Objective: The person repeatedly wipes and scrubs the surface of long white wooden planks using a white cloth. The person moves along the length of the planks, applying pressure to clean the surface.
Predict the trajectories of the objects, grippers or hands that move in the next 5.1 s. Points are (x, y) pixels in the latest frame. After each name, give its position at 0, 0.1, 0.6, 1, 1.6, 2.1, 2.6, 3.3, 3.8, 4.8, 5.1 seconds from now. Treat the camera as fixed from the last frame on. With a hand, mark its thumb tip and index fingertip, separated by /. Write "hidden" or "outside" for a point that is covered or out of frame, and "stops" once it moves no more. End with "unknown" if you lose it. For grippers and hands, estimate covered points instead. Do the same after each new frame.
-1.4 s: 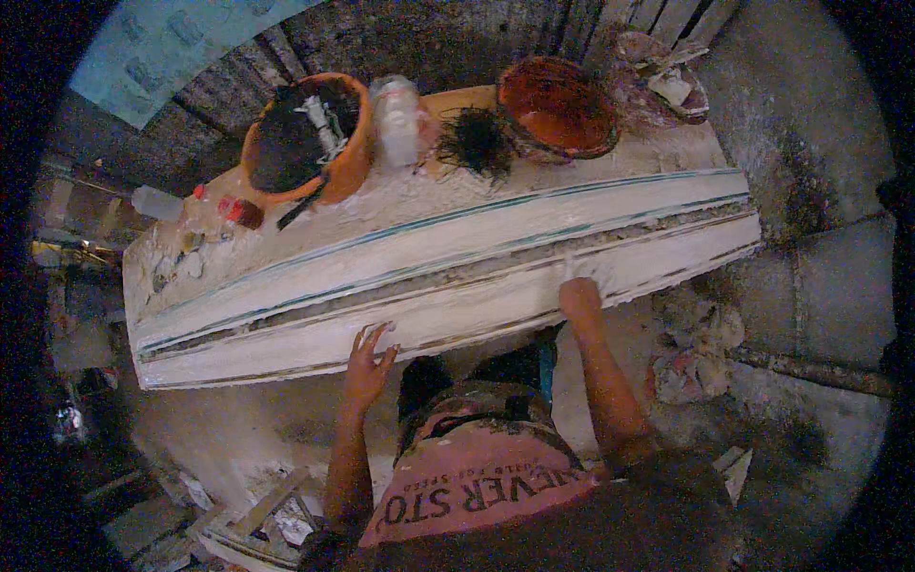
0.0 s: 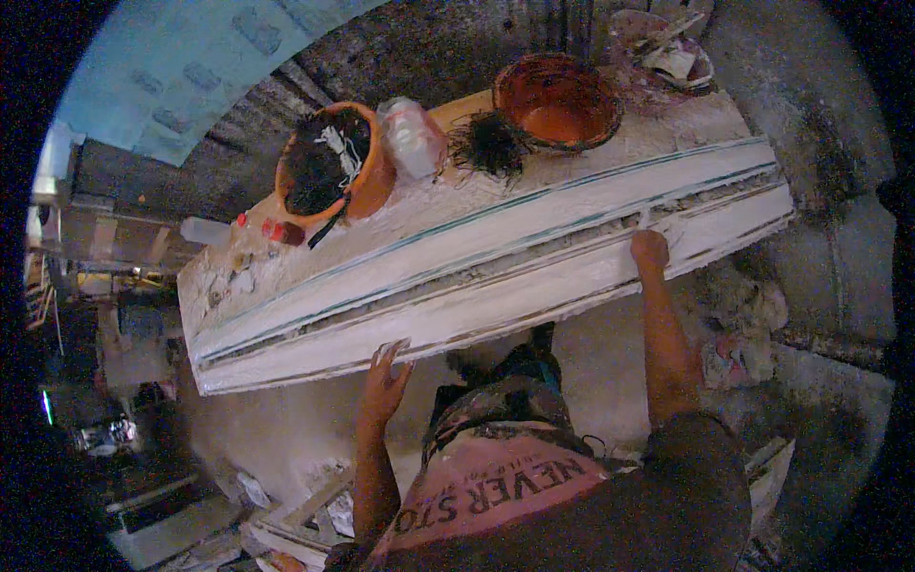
white cloth rag: (645, 223) (623, 231) (502, 280) (388, 339) (339, 363) (394, 283) (535, 237) (538, 240) (369, 288) (249, 332) (249, 346)
left hand: (410, 366)/(401, 344) (406, 364)/(397, 341) (344, 370)/(338, 351) (302, 375)/(297, 358) (286, 368)/(282, 355) (305, 348)/(299, 334) (338, 344)/(329, 331) (345, 377)/(338, 362) (299, 405)/(295, 393) (249, 436)/(245, 429) (228, 418)/(224, 411)
right hand: (633, 239)/(636, 244) (613, 248)/(618, 251) (500, 302)/(508, 303) (364, 366)/(380, 365) (340, 385)/(334, 359) (373, 302)/(379, 266) (506, 259)/(524, 235) (518, 269)/(530, 267) (363, 308)/(368, 274) (259, 341)/(258, 335) (257, 347)/(262, 345)

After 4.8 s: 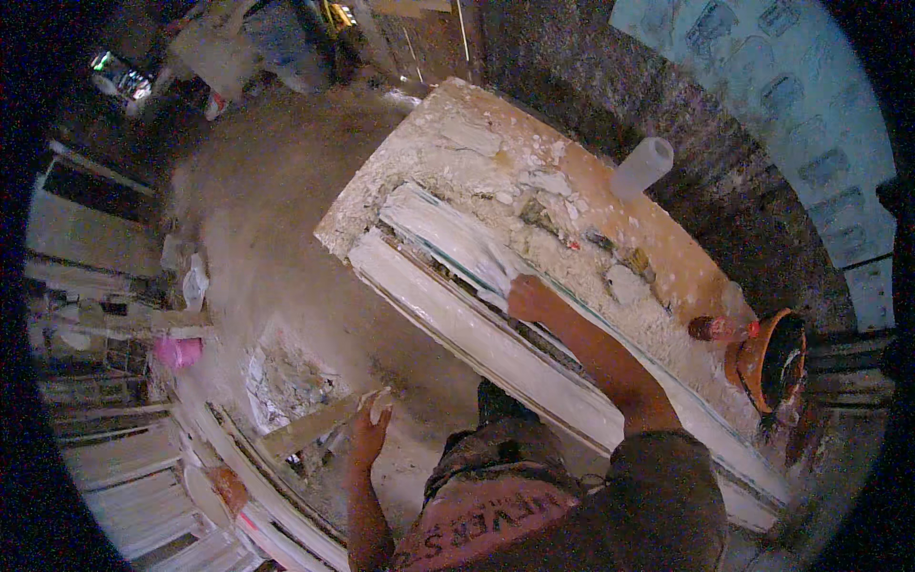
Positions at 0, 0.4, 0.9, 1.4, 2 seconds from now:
white cloth rag: (495, 275) (485, 293) (544, 289) (528, 295) (489, 263)
left hand: (391, 408)/(386, 390) (384, 369)/(381, 349) (366, 287)/(370, 269) (303, 225)/(309, 214) (307, 205)/(317, 193)
right hand: (501, 303)/(505, 293) (506, 317)/(509, 317) (532, 288)/(538, 272) (497, 299)/(510, 299) (455, 269)/(459, 275)

